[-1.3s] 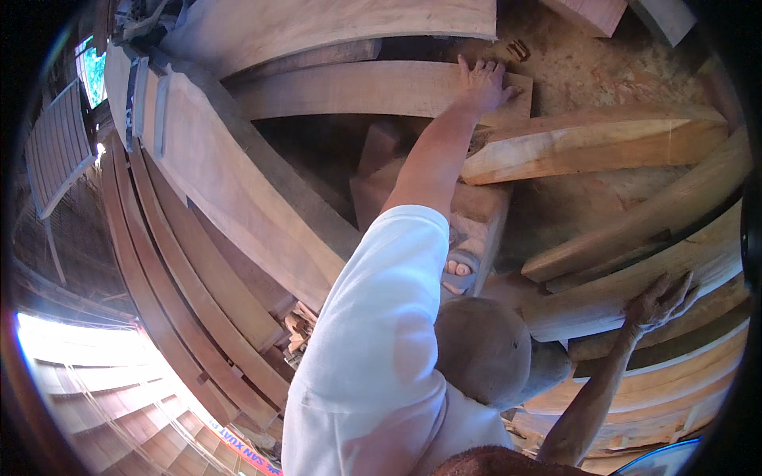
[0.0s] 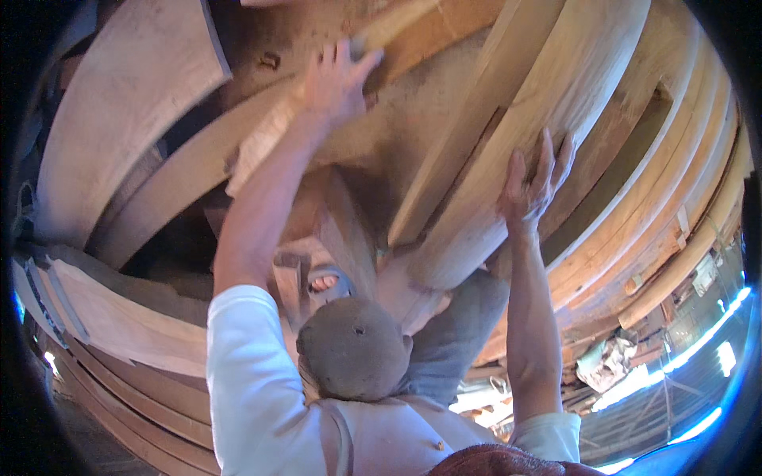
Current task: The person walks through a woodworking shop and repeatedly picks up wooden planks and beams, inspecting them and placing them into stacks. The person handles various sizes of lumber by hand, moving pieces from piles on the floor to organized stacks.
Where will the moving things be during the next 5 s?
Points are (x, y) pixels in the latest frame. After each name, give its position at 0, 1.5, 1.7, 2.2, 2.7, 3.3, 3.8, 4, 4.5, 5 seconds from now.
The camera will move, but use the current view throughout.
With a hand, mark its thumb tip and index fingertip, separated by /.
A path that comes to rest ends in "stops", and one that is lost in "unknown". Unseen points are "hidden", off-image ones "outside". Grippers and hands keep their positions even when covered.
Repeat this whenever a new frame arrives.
orange squared timber: (333, 77) (381, 99) stops
slotted round log with white mark: (548, 125) (548, 125) (548, 125) (548, 125) (548, 125) (548, 125) (548, 125) (548, 125) (548, 125) (562, 83)
slotted round log with dark knot: (625, 161) (625, 161) (625, 161) (625, 161) (625, 161) (625, 161) (650, 184) (658, 172) (631, 177) (637, 213)
round log with mortise holes: (661, 196) (661, 196) (661, 196) (661, 196) (647, 235) (651, 249) stops
orange slotted log: (691, 208) (691, 208) (691, 208) (637, 267) (647, 275) stops
left hand: (366, 95)/(379, 50) (534, 155)/(543, 102) (527, 154)/(544, 107) (517, 137)/(531, 85) unknown
right hand: (515, 153)/(543, 131) (543, 194)/(571, 183) (581, 283)/(590, 288) (592, 274)/(598, 279) (560, 286)/(576, 285) (559, 285)/(575, 289) (518, 257)/(546, 258) (524, 246)/(553, 253) (552, 256)/(570, 255) (506, 234)/(537, 229)

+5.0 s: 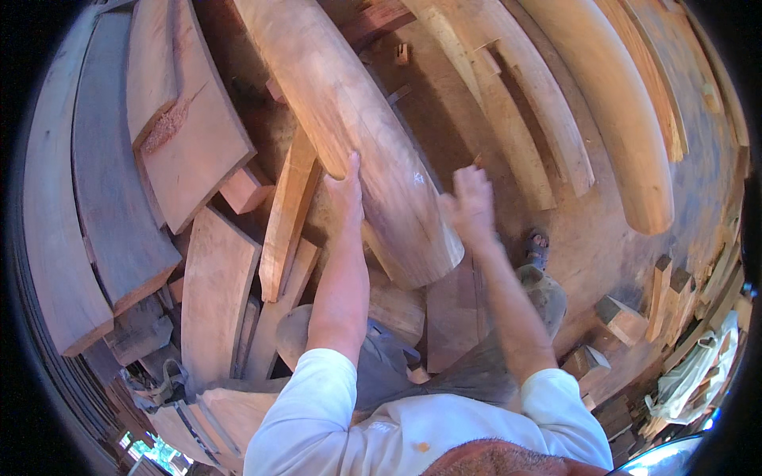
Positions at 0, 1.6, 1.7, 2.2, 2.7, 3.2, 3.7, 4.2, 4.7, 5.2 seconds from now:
orange squared timber: (289, 208) (301, 189) (314, 181) (312, 160) (314, 138) (323, 143) (315, 139) (322, 132) (314, 139) (314, 139)
slotted round log with white mark: (339, 107) (418, 78) (421, 77) (421, 78) (420, 87) (415, 74) (414, 73) (416, 74) (415, 58) (389, 91)
left hand: (356, 156)/(338, 169) (320, 205)/(291, 176) (339, 194)/(314, 163) (339, 162)/(324, 129) (329, 149)/(322, 120) (348, 148)/(346, 117) (331, 152)/(329, 125) (330, 156)/(325, 123) (466, 124)/(425, 116) (397, 159)/(382, 153)
right hand: (440, 201)/(460, 172) (477, 119)/(483, 90) (478, 119)/(483, 91) (477, 117)/(481, 88) (483, 117)/(488, 89) (492, 115)/(493, 87) (497, 117)/(497, 90) (483, 118)/(499, 88) (517, 115)/(521, 103) (432, 155)/(451, 151)

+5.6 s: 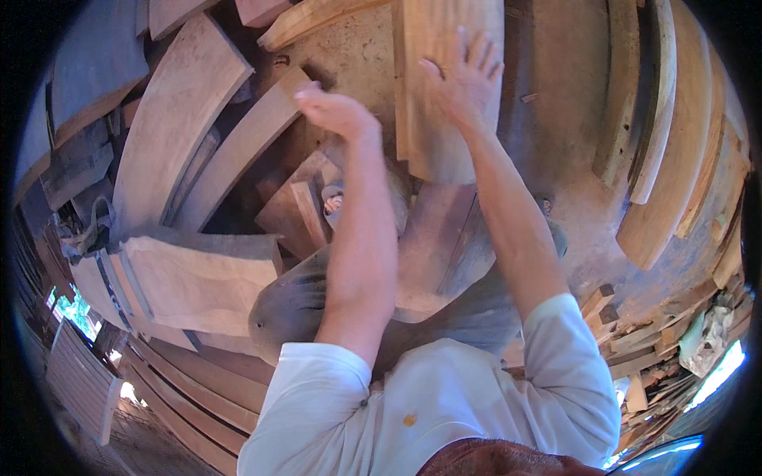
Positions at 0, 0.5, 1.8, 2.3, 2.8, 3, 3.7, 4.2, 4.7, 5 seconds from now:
slotted round log with white mark: (450, 65) (452, 54) (540, 71) (559, 78) outside stops
reddish wood block with dark edge: (443, 236) (443, 236) (443, 236) (443, 214) (442, 208) (439, 218) (541, 287) (437, 390) hidden hidden
left hand: (301, 90)/(312, 79) (404, 86)/(378, 78) (367, 208)/(357, 196) (412, 271)/(386, 275) (397, 252)/(377, 260) (398, 257)/(381, 262) (485, 390)/(468, 393) (429, 463)/(423, 462) (523, 350)/(516, 341) (498, 251)/(487, 251)
right hand: (427, 63)/(465, 31) (458, 82)/(496, 61) (557, 127)/(567, 109) (570, 164)/(571, 151) (506, 167)/(514, 159) (499, 165)/(502, 154) (605, 236)/(586, 223) (457, 387)/(445, 370) (559, 325)/(555, 305) (545, 250)/(545, 232)

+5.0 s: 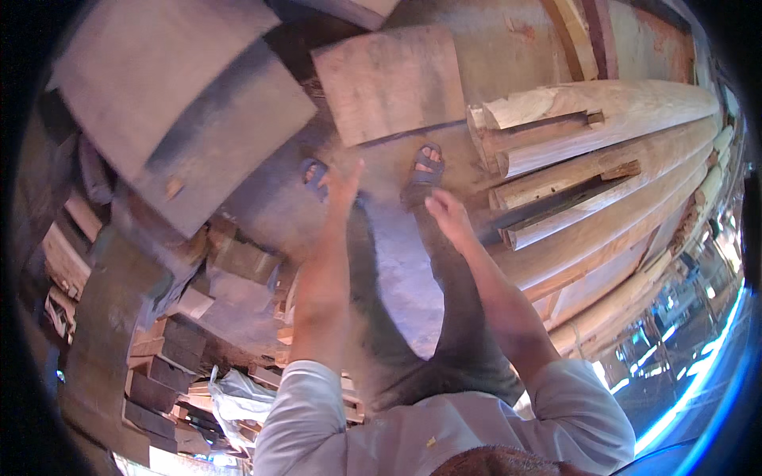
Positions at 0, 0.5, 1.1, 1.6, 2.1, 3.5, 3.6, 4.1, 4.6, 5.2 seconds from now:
pale square wood slab: (391, 83) (387, 80) (374, 122) (305, 253) (245, 371) hidden hidden hidden hidden hidden
left hand: (363, 165)/(338, 161) (362, 116)/(351, 123) (387, 180)/(355, 187) (320, 341)/(276, 330) (264, 458)/(209, 429) unknown
right hand: (427, 203)/(433, 191) (451, 43)/(463, 53) (431, 51)/(426, 57) (401, 149)/(408, 157) (396, 192)/(393, 192) unknown

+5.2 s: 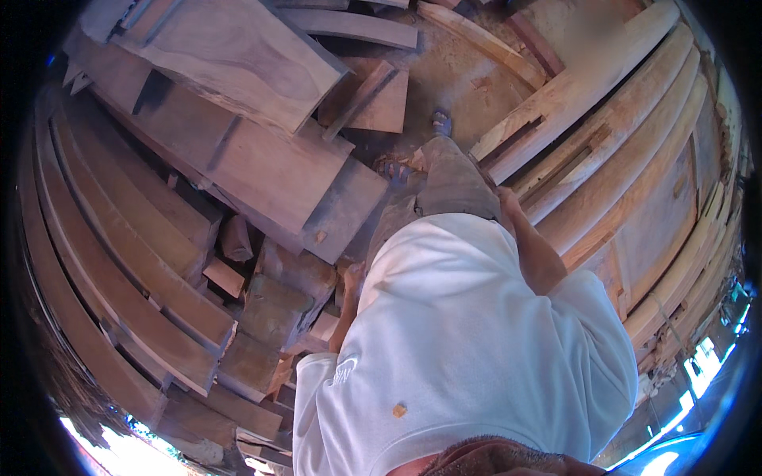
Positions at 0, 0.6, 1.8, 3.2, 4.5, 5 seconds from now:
slotted round log with white mark: (577, 89) (577, 89) (548, 125) (482, 80) (504, 46) (477, 63)
left hand: (363, 260)/(361, 260) (363, 171)/(362, 172) (493, 157)/(480, 137) (398, 158)/(389, 155) (419, 206)/(408, 196) (417, 205)/(406, 197)
right hand: (486, 191)/(488, 190) (468, 185)/(470, 184) (500, 178)/(496, 182) (450, 112)/(469, 102) (437, 107)/(450, 105) (440, 96)/(449, 89)

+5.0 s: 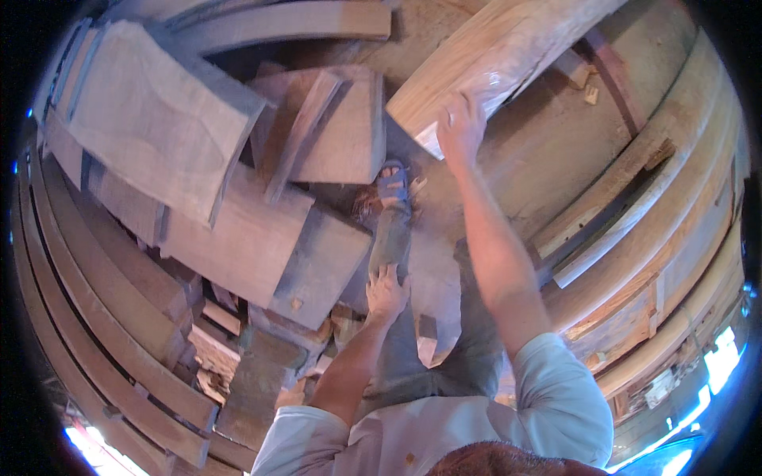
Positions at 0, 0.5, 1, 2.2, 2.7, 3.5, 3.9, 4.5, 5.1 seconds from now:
slotted round log with white mark: (506, 54) (496, 74) (569, 128) (415, 101) stops
short narrow wood strip: (302, 133) (302, 133) (302, 133) (350, 146) (127, 321) hidden hidden hidden hidden
thick cracked wood block: (327, 125) (327, 125) (327, 125) (327, 125) (327, 125) (338, 124) (337, 125) (392, 112) (398, 103)
left hand: (409, 278)/(394, 265) (410, 279)/(395, 264) (411, 275)/(397, 260) (367, 222)/(349, 209) (201, 344)/(191, 346) (339, 165)/(347, 176) (343, 165)/(348, 180) (375, 172)/(366, 181) (384, 181)/(391, 183)
right hand: (443, 110)/(457, 97) (431, 126)/(437, 96) (510, 214)/(526, 179) (449, 197)/(455, 185) (462, 144)/(472, 131) (267, 62)/(273, 61) (267, 58)/(273, 62) (373, 11)/(375, 28) (368, 19)/(382, 19)

